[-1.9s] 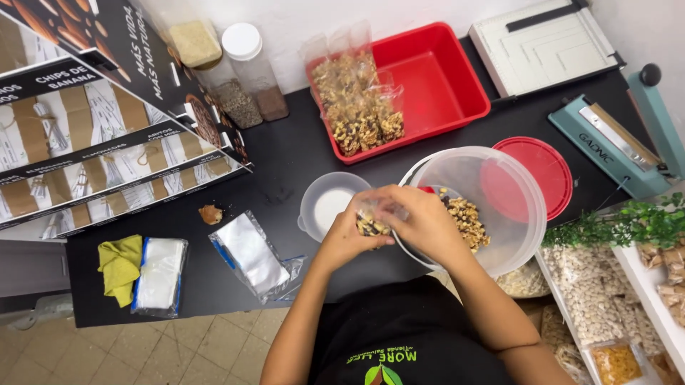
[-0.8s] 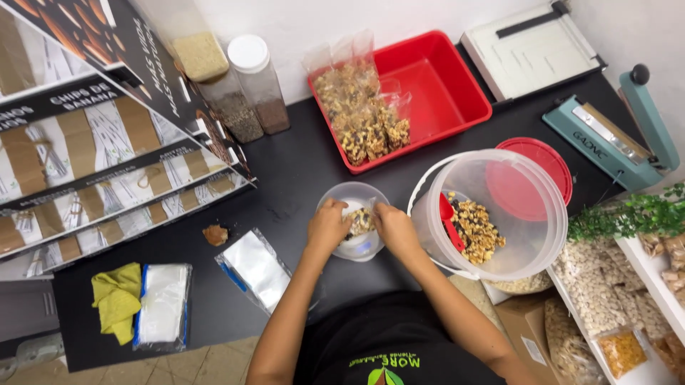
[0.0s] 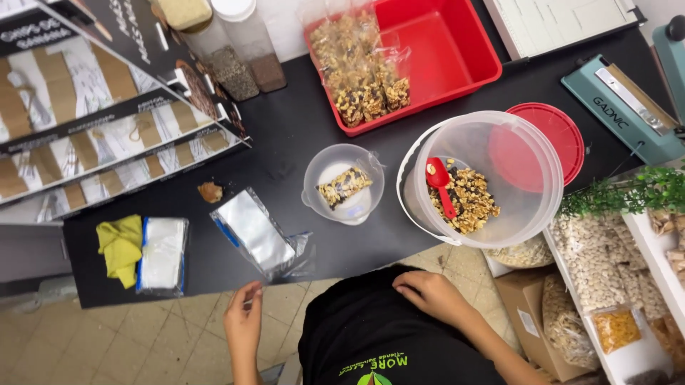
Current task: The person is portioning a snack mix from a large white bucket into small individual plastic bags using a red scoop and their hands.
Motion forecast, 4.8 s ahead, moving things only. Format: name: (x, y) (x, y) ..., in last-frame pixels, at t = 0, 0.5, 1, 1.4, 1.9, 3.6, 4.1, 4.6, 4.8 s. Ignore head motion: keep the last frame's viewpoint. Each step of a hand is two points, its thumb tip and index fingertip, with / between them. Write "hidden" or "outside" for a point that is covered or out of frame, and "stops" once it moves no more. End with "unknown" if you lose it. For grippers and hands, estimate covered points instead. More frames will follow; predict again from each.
small clear bag of snack mix: (344, 186) (344, 186) (344, 186) (344, 186) (342, 180) (375, 31) (373, 22) stops
left hand: (257, 293)/(258, 284) (328, 347)/(329, 335) (349, 351)/(345, 333) (295, 317)/(293, 303) (283, 260)/(278, 245) unknown
right hand: (399, 290)/(394, 288) (478, 326)/(474, 319) (454, 326)/(449, 317) (409, 232)/(396, 195) (375, 182)/(349, 154) (379, 8)/(381, 2) outside (448, 217)/(437, 214) (356, 257)/(352, 259)

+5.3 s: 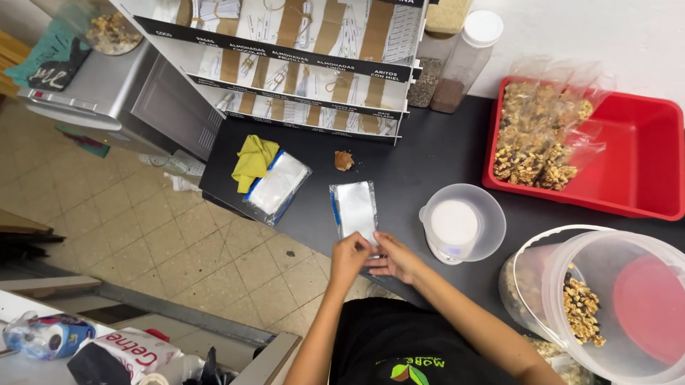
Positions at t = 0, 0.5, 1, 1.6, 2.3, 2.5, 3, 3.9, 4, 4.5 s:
small clear plastic bag: hidden (355, 260) (358, 241) (441, 281) (601, 337) (631, 323) (642, 320) (631, 322) (630, 323) (611, 313)
left hand: (375, 249)/(372, 248) (332, 246)/(335, 246) (330, 224)/(341, 227) (440, 242)/(436, 249) (574, 243)/(572, 247) (593, 236)/(593, 234) (611, 271)/(622, 251) (615, 262)/(578, 279) (605, 262)/(589, 276) (624, 323)/(595, 311)
right hand: (374, 232)/(373, 235) (378, 260)/(379, 252) (393, 263)/(388, 245) (457, 285)/(446, 241) outside/(641, 317) outside (676, 354)/outside (675, 354)/(660, 367) outside/(663, 373) (596, 328)/(609, 313)

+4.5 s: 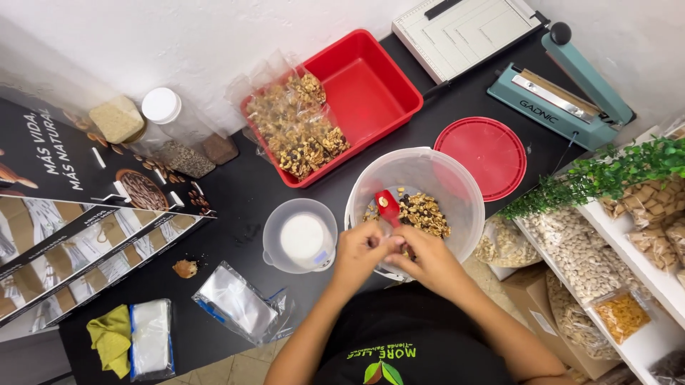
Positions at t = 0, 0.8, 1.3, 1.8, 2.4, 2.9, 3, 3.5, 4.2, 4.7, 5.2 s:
small clear plastic bag: (390, 240) (410, 230) (398, 239) (405, 235) (401, 232) (404, 218) (399, 212) (405, 210) (400, 209) (388, 200) (447, 261)
large translucent white bucket: (414, 212) (414, 212) (414, 212) (414, 212) (414, 212) (414, 212) (414, 212) (414, 212) (414, 212) (422, 221) (449, 258)
left hand: (400, 240)/(380, 248) (387, 227)/(382, 223) (389, 231)/(383, 242) (397, 248)/(390, 238) (387, 238)/(386, 224) (401, 230)/(395, 222) (381, 216)/(382, 210) (388, 212)/(398, 205) (383, 221)/(388, 202) (368, 205)/(385, 190) (437, 240)/(441, 237)
right hand: (390, 258)/(389, 241) (398, 251)/(403, 237) (407, 237)/(409, 234) (412, 225)/(416, 221) (402, 242)/(407, 228) (411, 209)/(412, 198) (415, 218)/(417, 208) (415, 207)/(413, 209) (413, 219)/(416, 197) (435, 237)/(440, 239) (434, 259)/(435, 246)

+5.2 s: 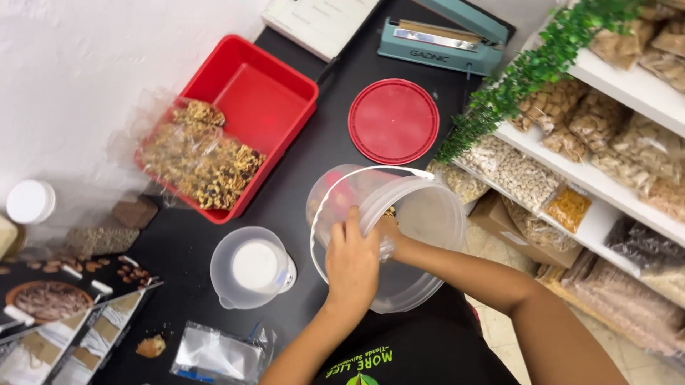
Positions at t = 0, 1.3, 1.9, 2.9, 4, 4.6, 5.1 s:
small clear plastic bag: (382, 246) (363, 253) (339, 237) hidden (322, 191) (346, 198) (348, 202)
large translucent white bucket: (390, 237) (374, 234) (361, 226) (344, 201) (333, 206) stops
red plastic scoop: hidden (367, 228) (360, 233) (350, 210) (352, 206) stops
left hand: (365, 229)/(369, 224) (337, 267)/(363, 221) (318, 250)/(326, 207) (320, 208)/(316, 196) (321, 211)/(326, 194) (334, 217)/(342, 198) (336, 219)/(343, 197)
right hand: (381, 239)/(379, 226) (365, 216)/(371, 222) (371, 231)/(379, 238) (368, 212)/(382, 219) (375, 217)/(383, 211) (380, 205)/(387, 208) (376, 200)/(382, 204)

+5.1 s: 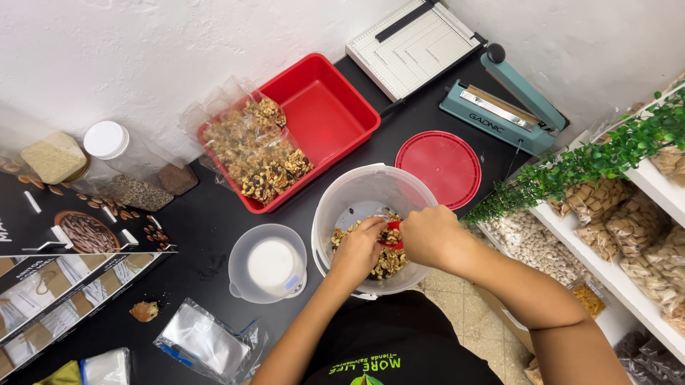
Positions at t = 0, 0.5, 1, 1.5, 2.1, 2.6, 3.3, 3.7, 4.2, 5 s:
small clear plastic bag: (383, 231) (379, 236) (339, 232) (265, 248) (271, 262) stops
large translucent white bucket: (376, 230) (376, 230) (376, 230) (376, 230) (376, 230) (392, 234) (416, 256) (411, 255) (393, 244) (359, 225)
red plastic scoop: (394, 234) (395, 235) (416, 225) (381, 220) (382, 221) (407, 222) hidden hidden (390, 244) (388, 227)
left hand: (374, 242)/(385, 224) (374, 241)/(387, 225) (314, 247)/(329, 219) (245, 262)/(249, 235) (244, 262)/(238, 247) (334, 244)/(334, 202) (375, 265)/(402, 240) (378, 268)/(404, 238) (343, 252)/(354, 211) (293, 250)/(291, 218)
right hand: (414, 237)/(417, 243) (417, 240)/(422, 248) (436, 242)/(444, 243) (398, 240)/(401, 227) (399, 240)/(403, 228) (414, 247)/(424, 237) (419, 249)/(418, 247) (387, 247)/(389, 251) (405, 265)/(400, 250) (407, 247)/(407, 240)

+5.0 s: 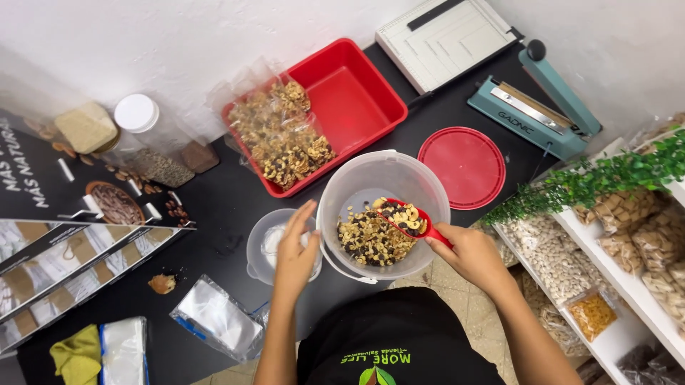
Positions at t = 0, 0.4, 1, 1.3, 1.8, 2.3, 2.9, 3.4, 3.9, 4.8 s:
small clear plastic bag: (275, 244) (289, 245) (312, 210) (375, 192) (391, 220) (391, 219) (379, 212) (283, 240) (282, 249) (281, 250)
red plastic scoop: (411, 220) (406, 218) (437, 208) (447, 206) (415, 222) (407, 221) (429, 181) (396, 196) (396, 195) (401, 193)
left hand: (316, 236)/(316, 204) (282, 244)/(285, 246) (300, 224)/(314, 198) (371, 203)/(380, 187) (385, 226)/(396, 208) (384, 226)/(395, 210) (366, 218)/(381, 197) (283, 251)/(280, 226) (257, 243)/(257, 230) (258, 293)/(263, 282)
right hand: (430, 243)/(429, 235) (424, 239)/(422, 228) (457, 236)/(454, 219) (472, 234)/(471, 213) (438, 235)/(437, 227) (434, 223)/(434, 225) (452, 206)/(454, 192) (413, 214)/(415, 203) (413, 213)/(418, 201) (417, 209)/(423, 197)

